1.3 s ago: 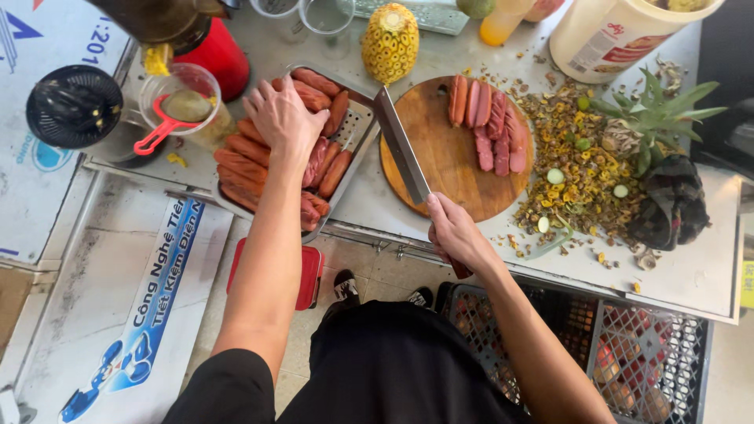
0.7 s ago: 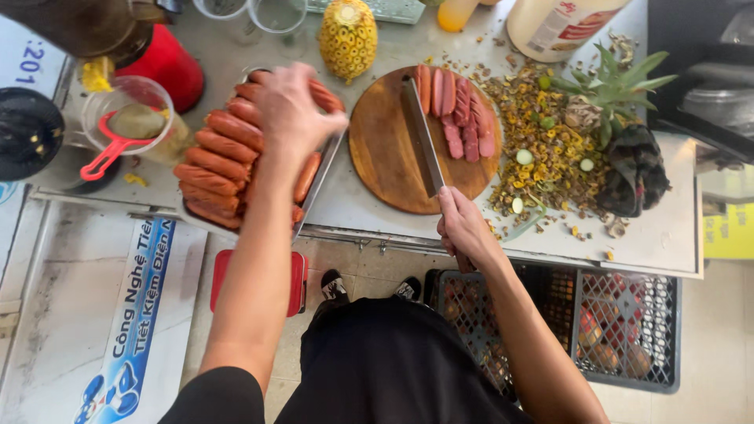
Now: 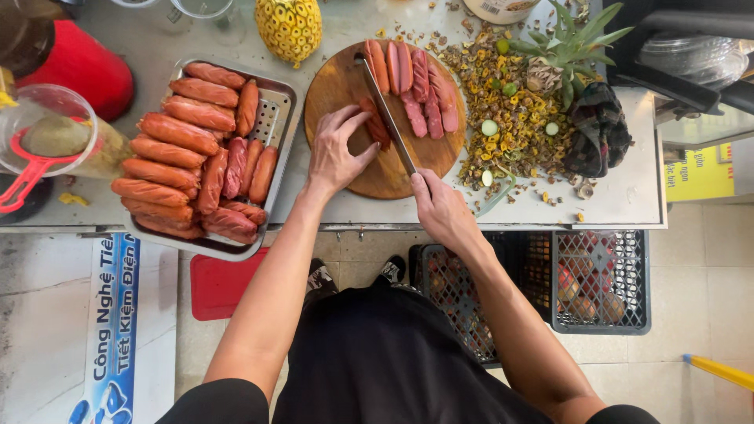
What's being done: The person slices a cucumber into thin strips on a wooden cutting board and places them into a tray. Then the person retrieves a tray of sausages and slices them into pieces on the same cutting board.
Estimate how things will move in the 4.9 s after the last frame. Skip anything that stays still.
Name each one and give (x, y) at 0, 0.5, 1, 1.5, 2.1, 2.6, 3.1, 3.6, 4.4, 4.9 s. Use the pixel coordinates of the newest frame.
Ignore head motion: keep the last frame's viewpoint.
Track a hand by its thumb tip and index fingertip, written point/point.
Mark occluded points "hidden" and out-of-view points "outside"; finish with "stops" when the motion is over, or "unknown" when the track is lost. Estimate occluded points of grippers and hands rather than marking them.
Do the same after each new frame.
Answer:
large kitchen knife: (388, 121) (387, 119) (397, 144) (394, 135) (368, 114) (388, 157) (387, 146) (352, 97) (294, 107) (274, 114)
scored red sausage: (375, 122) (377, 126) (378, 127) (377, 126) (359, 119) (345, 100) (338, 101) (307, 50) (348, 76) (348, 76)
scored red sausage: (214, 74) (214, 74) (214, 74) (214, 74) (214, 74) (214, 74) (214, 74) (214, 74) (133, 68) (145, 70)
left hand: (376, 146)/(366, 112) (377, 146)/(367, 113) (377, 148)/(369, 114) (377, 151)/(367, 115) (369, 143)/(355, 114) (347, 126)/(333, 101) (347, 105)/(320, 79) (322, 66)/(300, 42) (161, 72)/(117, 56) (163, 62)/(92, 50)
right hand: (416, 177)/(415, 172) (411, 176)/(409, 171) (419, 203)/(418, 196) (415, 194)/(415, 193) (393, 170)/(393, 169) (418, 212)/(416, 207) (416, 196)/(415, 200) (381, 151)/(377, 159) (343, 157)/(340, 159) (325, 160)/(328, 163)

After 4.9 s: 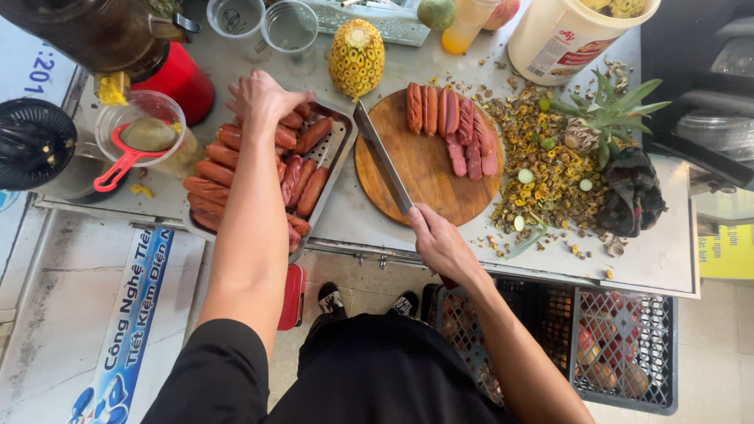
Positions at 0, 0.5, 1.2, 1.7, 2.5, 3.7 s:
large kitchen knife: (385, 163) (398, 175) (455, 216) (451, 209) (452, 200) (458, 217)
scored red sausage: (290, 105) (296, 110) (466, 206) (462, 201) (460, 194) (471, 200)
left hand: (310, 103)/(265, 81) (316, 112)/(272, 72) (436, 225)/(431, 195) (435, 226)/(435, 195) (435, 228)/(436, 197) (434, 233)/(438, 202)
right hand: (413, 210)/(410, 215) (424, 225)/(418, 227) (468, 266)/(464, 263) (464, 261)/(462, 258) (461, 252)/(459, 250) (462, 273)/(459, 275)

